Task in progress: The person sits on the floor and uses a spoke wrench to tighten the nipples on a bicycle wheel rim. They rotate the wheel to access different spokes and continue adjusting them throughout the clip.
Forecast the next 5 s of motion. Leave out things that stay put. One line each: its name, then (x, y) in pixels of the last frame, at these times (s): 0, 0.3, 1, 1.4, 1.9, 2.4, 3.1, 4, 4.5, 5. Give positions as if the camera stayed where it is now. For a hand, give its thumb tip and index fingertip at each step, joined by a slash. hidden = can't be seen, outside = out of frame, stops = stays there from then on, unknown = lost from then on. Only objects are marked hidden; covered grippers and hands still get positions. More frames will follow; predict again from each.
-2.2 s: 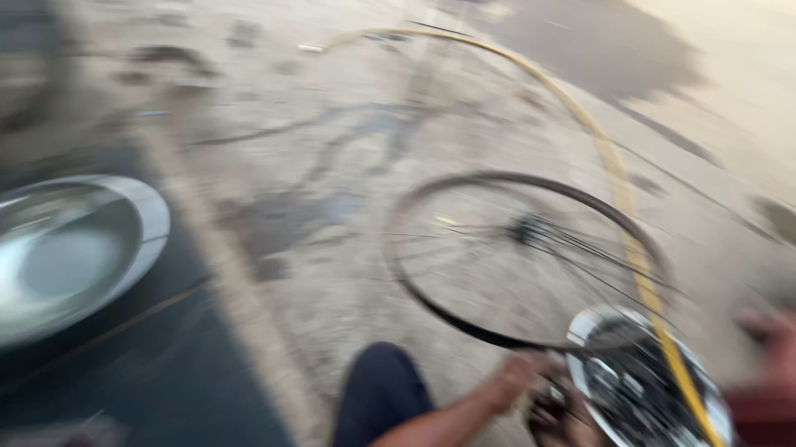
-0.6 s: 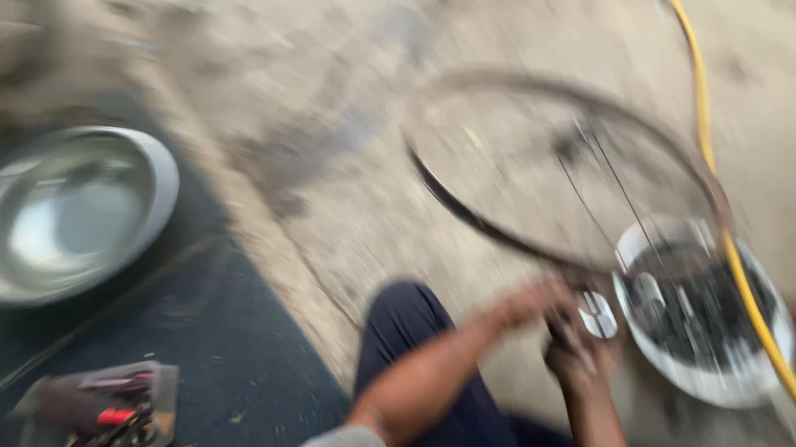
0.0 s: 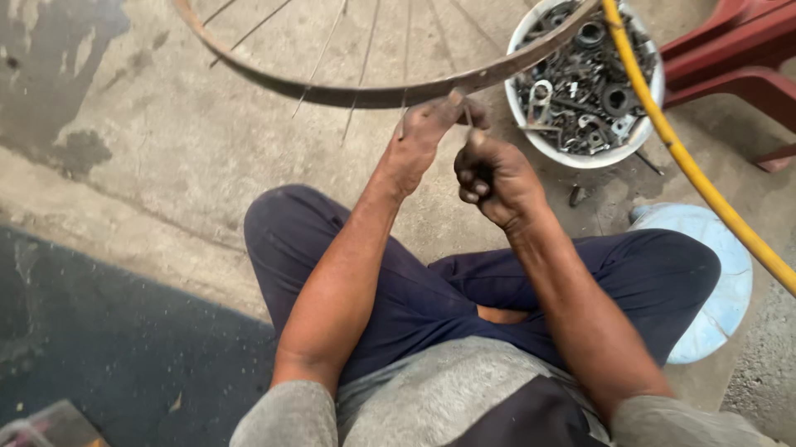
rusty spoked bicycle wheel: (392, 37) (372, 39) (377, 35) (377, 32) (367, 27) (378, 32) (385, 53) stops
round metal spoke wrench: (471, 124) (470, 149) (482, 154) (485, 152) (462, 222) (489, 216) (480, 155) (486, 158) (476, 167) (479, 156)
left hand: (457, 103)/(478, 120) (466, 121)/(475, 129) (482, 132)/(481, 130) (475, 131)/(481, 135) (473, 132)/(484, 130) (482, 144)/(487, 126) (470, 125)/(483, 126) stops
right hand: (474, 133)/(472, 159) (452, 164)/(476, 144) (498, 139)/(480, 165) (466, 155)/(469, 174) (456, 225)/(471, 221) (480, 219)/(472, 208) (495, 147)/(488, 137) (495, 155)/(493, 142) (485, 161)/(477, 154) (491, 153)/(482, 141)

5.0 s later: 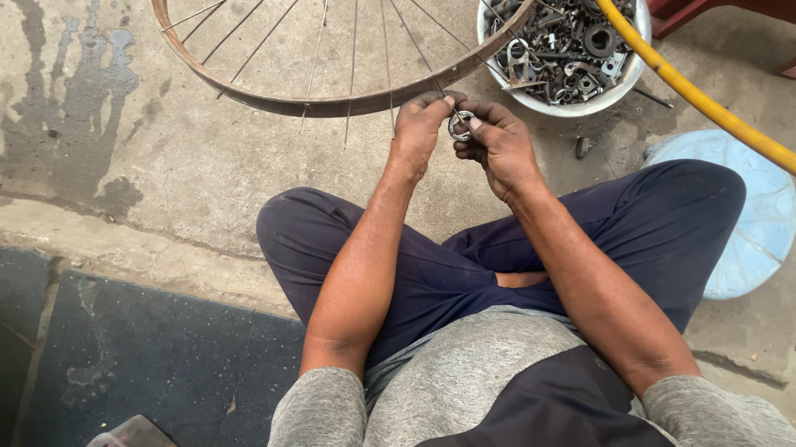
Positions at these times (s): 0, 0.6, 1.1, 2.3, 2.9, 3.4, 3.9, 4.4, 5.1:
round metal spoke wrench: (461, 125) (465, 141) (465, 123) (473, 141) (455, 118) (457, 122) (469, 136) (490, 109) (481, 119)
left hand: (450, 100)/(460, 98) (451, 100)/(462, 99) (451, 100)/(461, 100) (454, 99)/(462, 98) (440, 94)/(452, 94) (444, 95)/(454, 96) (444, 93)/(455, 96) (430, 102)/(435, 113) (423, 106)/(428, 114)
right hand: (473, 120)/(463, 109) (474, 133)/(467, 123) (469, 125)/(465, 111) (476, 146)/(481, 132) (469, 121)/(463, 103) (469, 124)/(466, 108) (481, 134)/(477, 124) (503, 95)/(497, 86) (493, 116)/(485, 106)

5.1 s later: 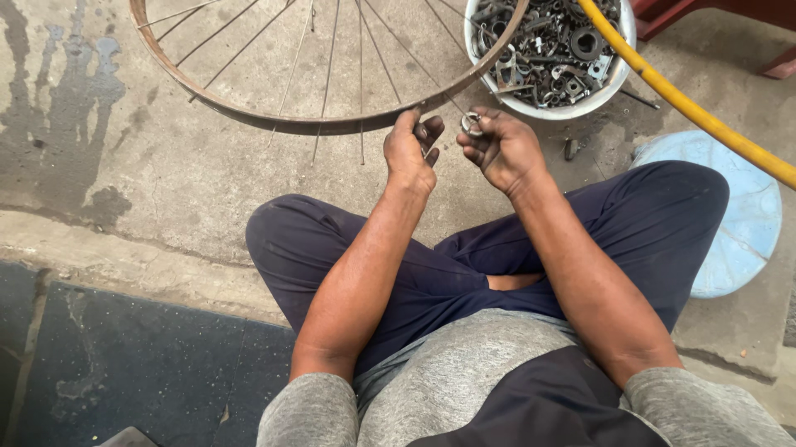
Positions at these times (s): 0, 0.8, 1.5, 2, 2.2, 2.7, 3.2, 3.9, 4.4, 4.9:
rusty spoked bicycle wheel: (330, 47) (335, 44) (338, 47) (344, 31) (348, 27) (349, 24) (346, 45) (338, 66) stops
round metal spoke wrench: (473, 123) (479, 137) (480, 140) (477, 139) (472, 138) (469, 195) (501, 161) (487, 150) stops
left hand: (415, 112)/(420, 119) (458, 137)/(484, 140) (467, 124)/(476, 126) (463, 119)/(480, 124) (458, 116)/(478, 124) (466, 126)/(483, 132) (446, 111)/(481, 127) (455, 117)/(489, 136) (454, 114)/(486, 131) (459, 115)/(484, 131)
right hand: (484, 120)/(476, 111) (487, 133)/(484, 118) (520, 126)/(475, 160) (491, 120)/(483, 142) (481, 128)/(479, 134) (466, 199)/(473, 187) (512, 148)/(500, 157) (493, 139)/(491, 129) (497, 144)/(496, 132) (496, 140)/(490, 134)

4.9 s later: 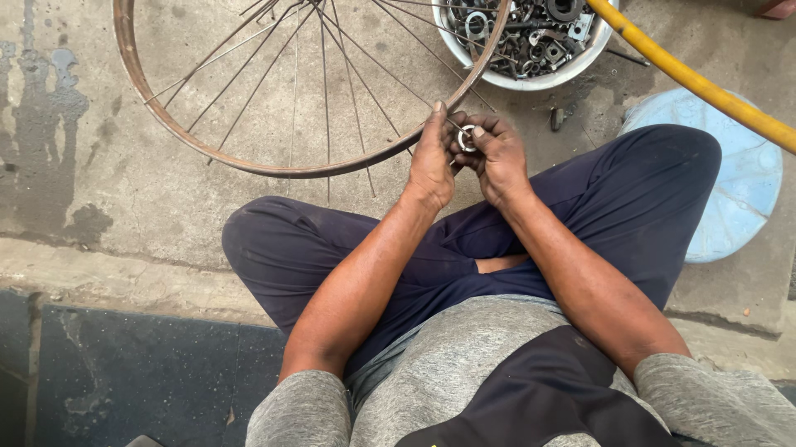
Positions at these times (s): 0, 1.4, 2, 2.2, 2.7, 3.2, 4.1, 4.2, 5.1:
rusty spoked bicycle wheel: (311, 60) (316, 13) (307, 9) (316, 27) (325, 40) (345, 94) (338, 105) (339, 105) (329, 110)
round metal spoke wrench: (468, 138) (462, 136) (464, 144) (470, 151) (490, 186) (458, 156) (436, 149) (438, 156) (468, 137)
left hand: (436, 104)/(465, 118) (452, 120)/(461, 128) (447, 104)/(457, 116) (436, 131)/(442, 130) (436, 143)/(449, 145) (415, 134)/(438, 136) (419, 133)/(433, 146) (417, 133)/(434, 143) (422, 134)/(448, 126)
right hand: (478, 127)/(472, 121) (482, 115)/(456, 137) (471, 135)/(458, 154) (483, 146)/(464, 154) (488, 192)/(482, 172) (470, 153)/(456, 142) (448, 150)/(436, 141) (446, 155)/(434, 148) (481, 129)/(472, 121)

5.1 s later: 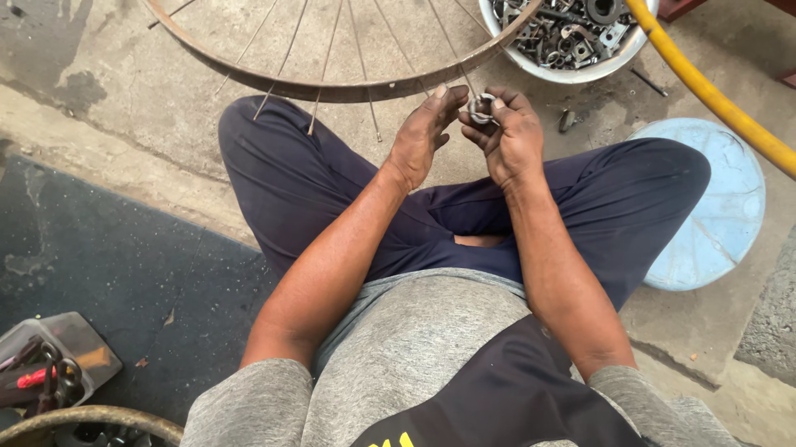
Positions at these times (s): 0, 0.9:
left hand: (435, 89)/(465, 91) (454, 100)/(476, 101)
right hand: (498, 103)/(491, 91) (483, 117)/(484, 104)

